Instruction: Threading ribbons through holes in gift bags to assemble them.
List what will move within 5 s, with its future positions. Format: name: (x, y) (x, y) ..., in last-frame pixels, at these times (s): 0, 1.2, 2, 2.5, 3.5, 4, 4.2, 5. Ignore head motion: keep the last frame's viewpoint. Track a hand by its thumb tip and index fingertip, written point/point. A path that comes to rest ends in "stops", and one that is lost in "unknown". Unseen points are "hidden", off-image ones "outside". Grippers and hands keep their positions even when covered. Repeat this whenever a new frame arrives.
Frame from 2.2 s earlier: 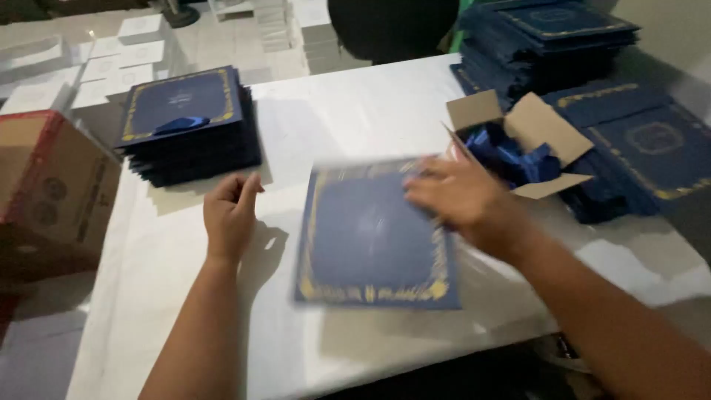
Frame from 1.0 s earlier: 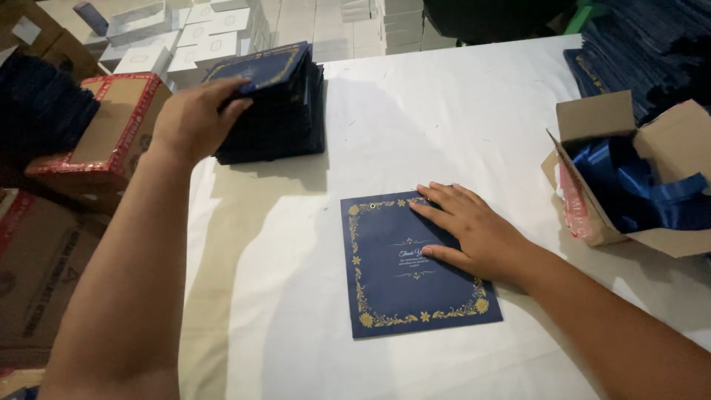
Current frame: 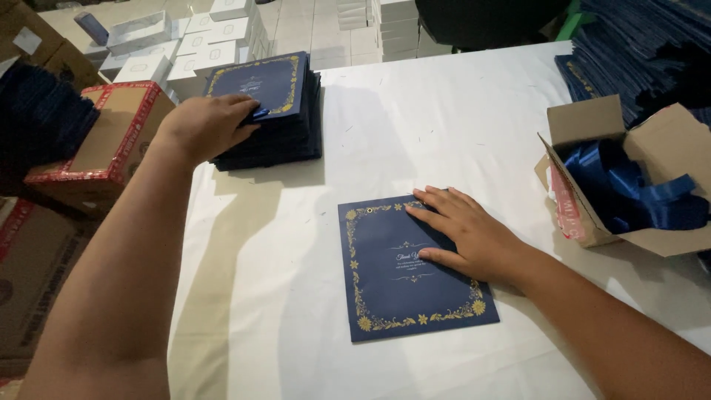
blue satin ribbon: hidden hidden hidden hidden (586, 163) (641, 151) (645, 160) (572, 70)
left hand: (252, 126)/(252, 106) (256, 134)/(252, 109) (263, 148)/(258, 117) (285, 152)/(274, 77) (429, 265)/(435, 219) (445, 288)/(463, 233) (444, 289)/(461, 235) (447, 292)/(447, 213)
right hand: (418, 251)/(407, 212) (419, 252)/(408, 212) (418, 252)/(408, 211) (418, 256)/(409, 212) (600, 173)/(600, 175) (650, 134)/(667, 126) (640, 141)/(666, 123) (623, 112)/(598, 119)

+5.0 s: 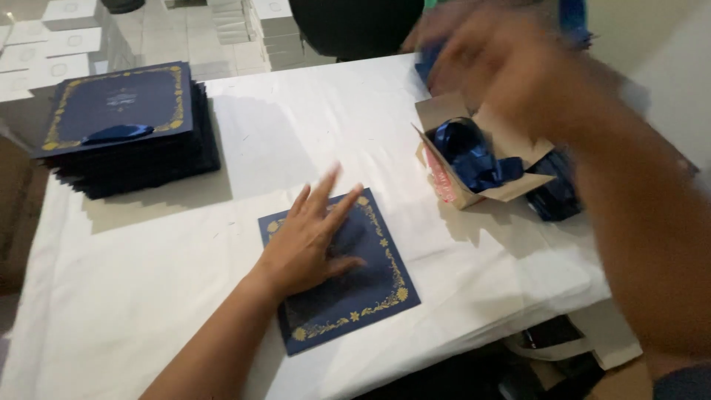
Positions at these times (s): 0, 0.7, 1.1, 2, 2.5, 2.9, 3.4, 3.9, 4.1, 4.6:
blue satin ribbon: (429, 64) (430, 232) (439, 246) (450, 218) (443, 218) (449, 226) stops
left hand: (370, 266)/(357, 192) (345, 246)/(336, 260) (350, 243)/(337, 254) (322, 204)/(317, 198) (330, 214)/(332, 208) (317, 199)/(322, 198) (332, 219)/(335, 208) stops
right hand: (467, 94)/(453, 101) (511, 227)/(505, 215) (446, 271)/(451, 250) (342, 214)/(341, 213) (336, 216)/(333, 200) (346, 215)/(344, 212) (340, 221)/(336, 217) (342, 213)/(338, 220) stops

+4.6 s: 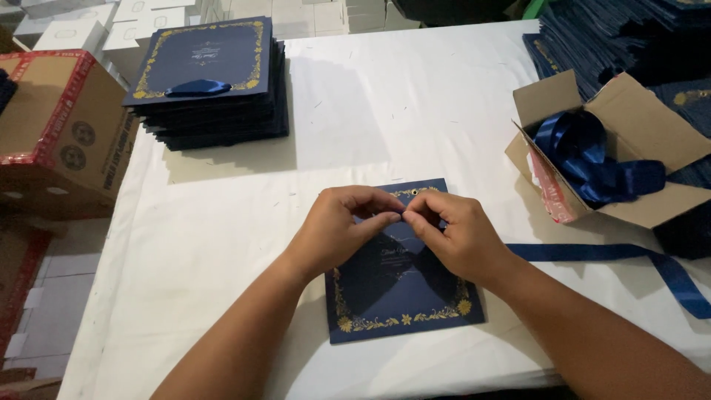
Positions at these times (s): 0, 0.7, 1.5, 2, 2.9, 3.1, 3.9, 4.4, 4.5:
blue satin ribbon: (539, 252) (541, 253) (539, 255) (539, 259) (538, 258) (539, 258) (558, 250) (566, 245) (561, 245)
left hand: (396, 218)/(401, 206) (396, 223)/(400, 214) (398, 224)/(402, 219) (395, 208)/(400, 211) (391, 226)/(401, 192) (391, 221)/(392, 218) (396, 194)/(401, 211) (396, 204)/(393, 189) (396, 204)/(389, 191)
right hand: (407, 211)/(406, 222) (405, 219)/(403, 224) (405, 219)/(402, 217) (405, 215)/(400, 216) (401, 217)/(400, 220) (404, 214)/(399, 217) (409, 212)/(412, 218) (430, 188)/(435, 198) (424, 196)/(430, 206)

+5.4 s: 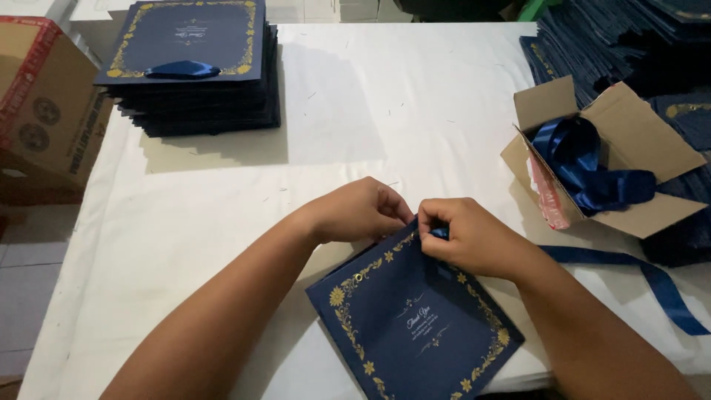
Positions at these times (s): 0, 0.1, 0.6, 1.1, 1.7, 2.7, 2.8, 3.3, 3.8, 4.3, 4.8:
navy gift bag with gold border: (418, 316) (419, 318) (415, 318) (411, 304) (402, 300) (386, 298) (388, 297) (411, 317) stops
blue satin ribbon: (567, 254) (567, 253) (558, 252) (563, 249) (430, 233) (297, 152) (277, 152) (395, 209) (383, 202) (391, 207) (397, 199)
left hand: (403, 230)/(413, 231) (404, 232)/(413, 233) (400, 231)/(412, 229) (390, 216)/(401, 209) (355, 154)/(354, 129) (235, 84)/(282, 88) (180, 68)/(238, 70) (387, 175)/(402, 176) (387, 208)/(384, 174) (364, 194)/(367, 171) (362, 199)/(369, 185)
right hand: (415, 233)/(432, 241) (414, 233)/(433, 242) (416, 238)/(424, 243) (398, 243)/(404, 206) (433, 245)/(440, 221) (393, 235)/(381, 191) (391, 233)/(376, 191) (420, 194)/(406, 144) (379, 201)/(380, 168) (384, 192)/(385, 188) (374, 203)/(377, 186)

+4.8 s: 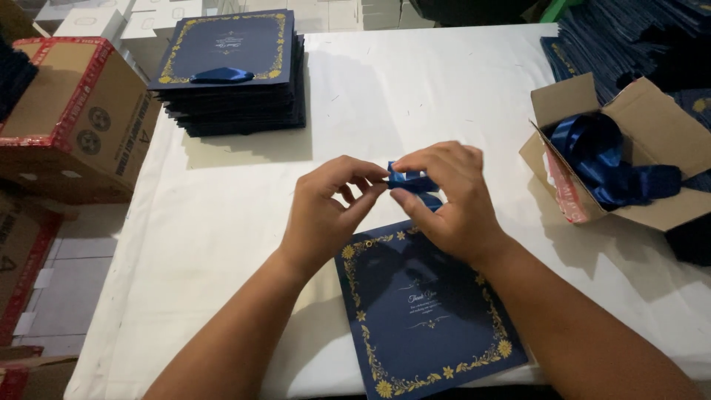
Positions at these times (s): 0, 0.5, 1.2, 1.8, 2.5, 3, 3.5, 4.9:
blue satin ribbon: (413, 186) (401, 182) (399, 181) (406, 189) (397, 191) (397, 186) (396, 185) (401, 191)
left hand: (381, 186)/(387, 173) (385, 186)/(391, 179) (385, 186)/(388, 170) (382, 196)/(387, 188) (382, 203)/(389, 189) (381, 207)/(387, 203) (379, 206)/(389, 197) (363, 230)/(352, 231)
right hand: (391, 189)/(395, 174) (399, 182)/(395, 193) (402, 186)/(397, 194) (397, 193)/(393, 194) (396, 202)/(391, 199) stops

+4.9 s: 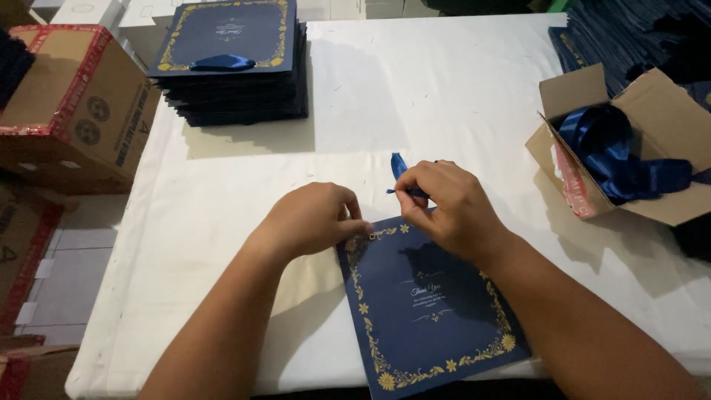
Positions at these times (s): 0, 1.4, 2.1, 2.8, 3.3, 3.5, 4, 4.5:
navy gift bag with gold border: (429, 296) (431, 260) (434, 260) (429, 280) (430, 288) (415, 301) stops
blue satin ribbon: (404, 182) (402, 159) (404, 155) (385, 219) (391, 222) (389, 231) (398, 245) (396, 243)
left hand: (366, 222)/(354, 223) (374, 212)/(386, 214) (380, 217)/(385, 214) (324, 156)/(320, 152) (359, 217)/(334, 223) (363, 206)/(351, 214) (361, 178)/(352, 186) (363, 198)/(351, 206)
right hand: (396, 188)/(398, 193) (384, 217)/(395, 221) (381, 222)/(387, 211) (365, 243)/(385, 211) (423, 173)/(426, 179) (409, 202)/(425, 200) (418, 181)/(430, 187) (416, 196)/(427, 204)

